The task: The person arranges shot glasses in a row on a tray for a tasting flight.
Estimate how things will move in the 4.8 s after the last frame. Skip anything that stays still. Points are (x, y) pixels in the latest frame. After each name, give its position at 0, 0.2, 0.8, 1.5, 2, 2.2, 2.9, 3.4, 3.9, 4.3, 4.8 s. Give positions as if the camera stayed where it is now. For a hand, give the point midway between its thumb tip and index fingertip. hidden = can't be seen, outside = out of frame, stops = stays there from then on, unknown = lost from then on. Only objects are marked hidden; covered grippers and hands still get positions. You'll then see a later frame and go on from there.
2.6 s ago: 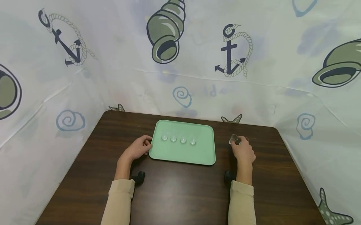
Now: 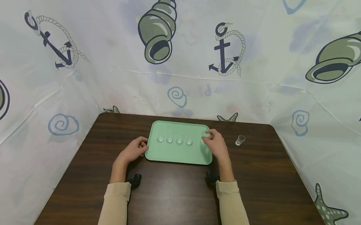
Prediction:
right hand: (199, 134) (197, 136) (193, 138) (199, 138) (212, 131) (222, 130) (237, 134) (235, 137) (235, 138) (235, 138) (229, 136)

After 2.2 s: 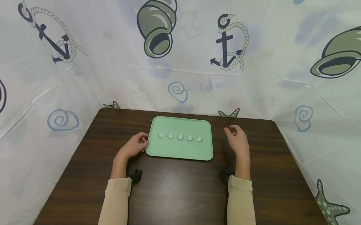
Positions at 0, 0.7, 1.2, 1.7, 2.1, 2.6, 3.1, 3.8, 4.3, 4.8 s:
clear shot glass: (242, 136) (242, 136) (242, 136) (241, 136) (241, 136) (236, 134) (231, 132) (222, 131) (217, 131) (211, 134)
right hand: (223, 126) (239, 131) (237, 133) (236, 135) (236, 134) (231, 132) (226, 130) (217, 129) (211, 130) (205, 132)

